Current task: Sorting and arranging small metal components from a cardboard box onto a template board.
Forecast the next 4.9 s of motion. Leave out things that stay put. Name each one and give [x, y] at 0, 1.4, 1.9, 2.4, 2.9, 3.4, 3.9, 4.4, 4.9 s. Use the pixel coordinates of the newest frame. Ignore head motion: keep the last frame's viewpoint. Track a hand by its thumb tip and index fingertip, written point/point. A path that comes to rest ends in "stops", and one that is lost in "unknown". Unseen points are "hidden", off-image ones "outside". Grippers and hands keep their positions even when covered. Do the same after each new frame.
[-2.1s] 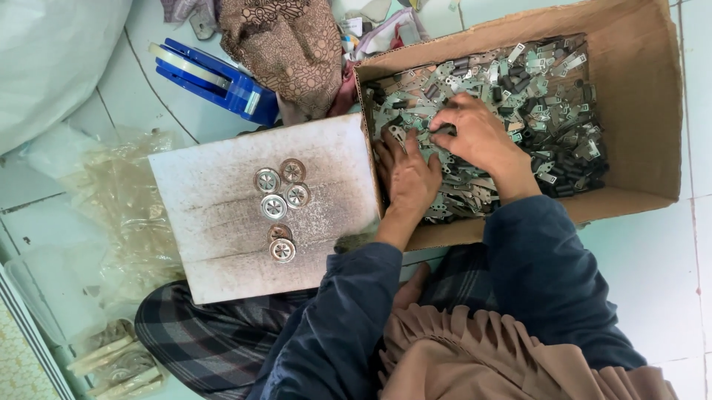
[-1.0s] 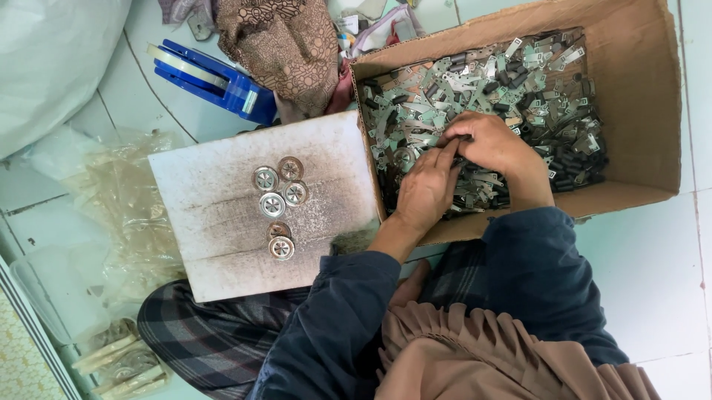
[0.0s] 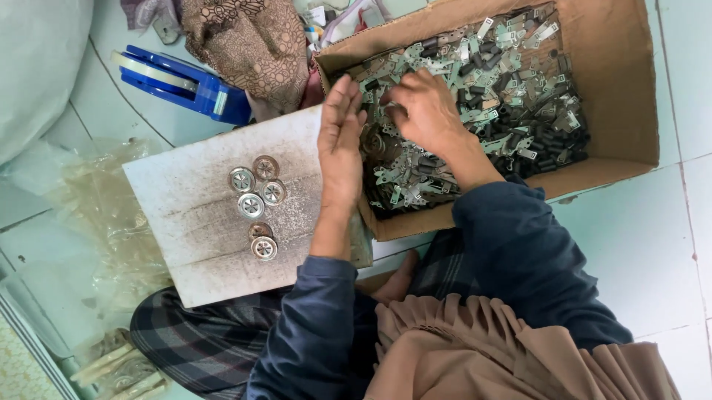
round slotted silver disc: hidden hidden hidden [382, 129] [376, 141] [338, 200] [286, 219] stops
round slotted silver disc: hidden hidden hidden [390, 123] [395, 133] [366, 159] [284, 194] stops
left hand: [355, 120]/[346, 80] [374, 138]/[376, 126] [379, 128]/[380, 131] [382, 134]/[385, 115] [378, 160]/[376, 148] [334, 219]/[328, 203] [282, 236]/[271, 225] [329, 216]/[333, 205] [417, 138]/[398, 116]
right hand: [395, 109]/[389, 102] [396, 137]/[402, 126] [419, 125]/[410, 125] [409, 130]/[401, 120] [409, 145]/[408, 135] [370, 174]/[370, 159] [284, 211]/[273, 201] [379, 159]/[371, 150] [437, 108]/[452, 83]

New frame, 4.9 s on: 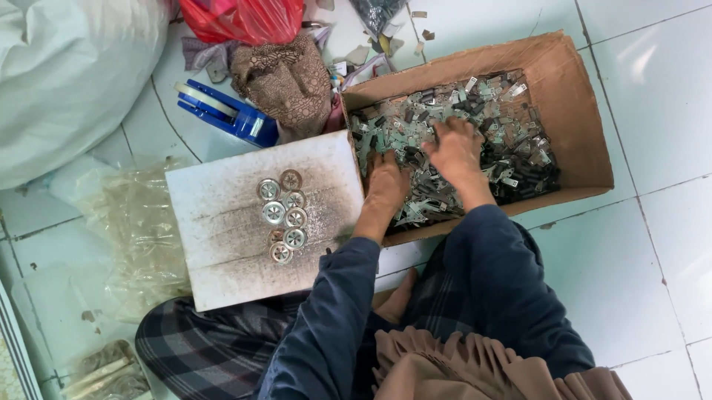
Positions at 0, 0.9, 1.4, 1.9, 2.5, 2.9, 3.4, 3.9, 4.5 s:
left hand: [407, 173]/[391, 155] [396, 163]/[383, 141] [419, 183]/[391, 136] [390, 169]/[380, 129] [388, 165]/[395, 134] [393, 159]/[400, 144] [389, 155]/[395, 137] [391, 155]/[397, 141] [389, 157]/[398, 143]
right hand: [424, 143]/[435, 126] [461, 132]/[447, 115] [425, 154]/[424, 133] [400, 158]/[387, 142] [452, 123]/[468, 93] [426, 147]/[421, 134] [445, 121]/[436, 110] [440, 134]/[461, 120] [417, 167]/[411, 147]

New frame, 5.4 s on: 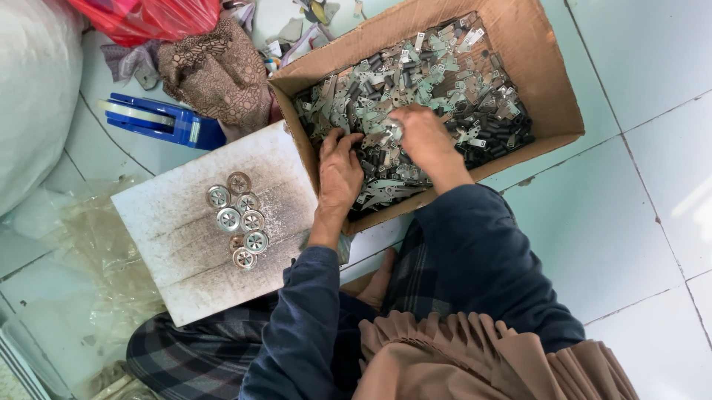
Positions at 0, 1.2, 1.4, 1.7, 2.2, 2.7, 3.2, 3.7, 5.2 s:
left hand: [353, 153]/[361, 136] [368, 139]/[355, 118] [357, 126]/[342, 107] [379, 181]/[362, 119] [357, 135]/[347, 118] [366, 166]/[365, 141] [370, 206]/[383, 182] [367, 188]/[358, 158] [385, 200]/[394, 187]
right hand: [405, 127]/[389, 116] [405, 123]/[407, 108] [406, 132]/[402, 125] [406, 155]/[393, 146] [406, 150]/[400, 128] [413, 162]/[396, 151] [418, 179]/[404, 182] [413, 148]/[400, 136] [407, 143]/[399, 135]

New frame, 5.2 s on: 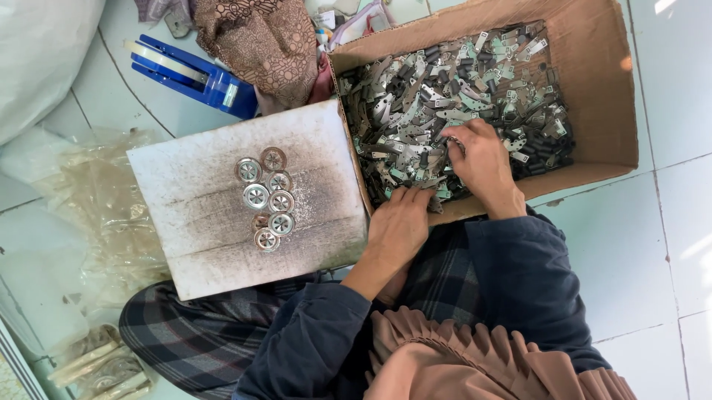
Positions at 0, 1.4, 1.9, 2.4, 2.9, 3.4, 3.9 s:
bunch of small flat metal pieces: hidden hidden hidden hidden hidden [420, 163] [427, 179]
left hand: [423, 203]/[432, 190] [403, 196]/[420, 185] [408, 172]/[393, 142] [409, 173]/[392, 144] [411, 175]/[394, 146] [392, 167]/[389, 144] [389, 149]/[407, 137]
right hand: [451, 144]/[443, 134] [418, 174]/[420, 168] [408, 163]/[416, 167] [402, 162]/[406, 155] [401, 175]/[401, 168] [423, 168]/[418, 154] [426, 182]/[420, 161]

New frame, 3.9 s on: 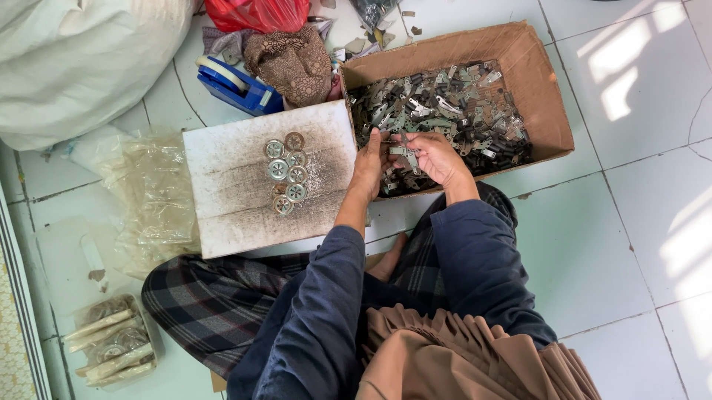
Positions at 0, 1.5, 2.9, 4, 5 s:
bunch of small flat metal pieces: [403, 153] [407, 147] [401, 145] [314, 180] [328, 195]
left hand: [375, 131]/[388, 133] [386, 148]/[394, 133] [386, 133]/[397, 129] [284, 196]/[277, 170] [155, 227]/[145, 217]
right hand: [401, 144]/[396, 133] [411, 134]/[411, 105] [423, 134]/[415, 116] [310, 183]/[302, 169] [177, 216]/[185, 213]

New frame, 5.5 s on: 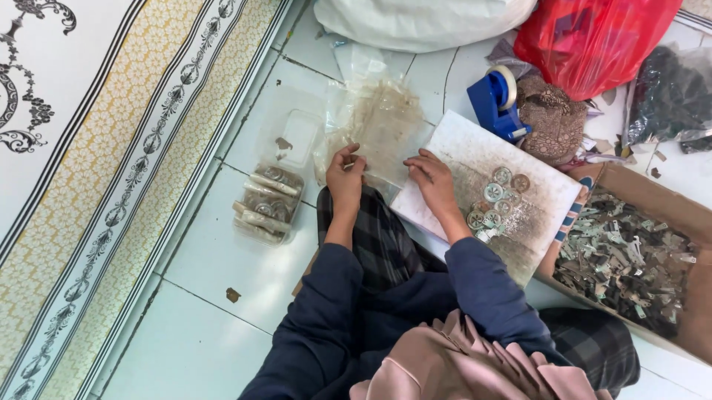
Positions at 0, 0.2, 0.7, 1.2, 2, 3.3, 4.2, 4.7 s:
round slotted silver disc: [502, 176] [502, 176] [502, 176] [502, 176] [502, 176] [502, 176] [508, 172] [567, 159]
small clear plastic bag: [384, 156] [399, 183] [423, 258] [454, 229] [470, 241] [477, 202] [505, 181] [526, 173]
left hand: [360, 158]/[356, 146] [379, 175]/[377, 162] [420, 274]/[425, 260] [381, 238]/[379, 216] [470, 235]/[469, 206] [485, 175]/[497, 163] [480, 162]/[499, 144] [506, 157]/[528, 136]
right hand: [412, 166]/[406, 162] [436, 199]/[428, 191] [457, 218]/[440, 203] [493, 234]/[527, 198] [477, 264]/[489, 220] [530, 174]/[541, 164] [508, 175]/[510, 168] [541, 159]/[555, 139]

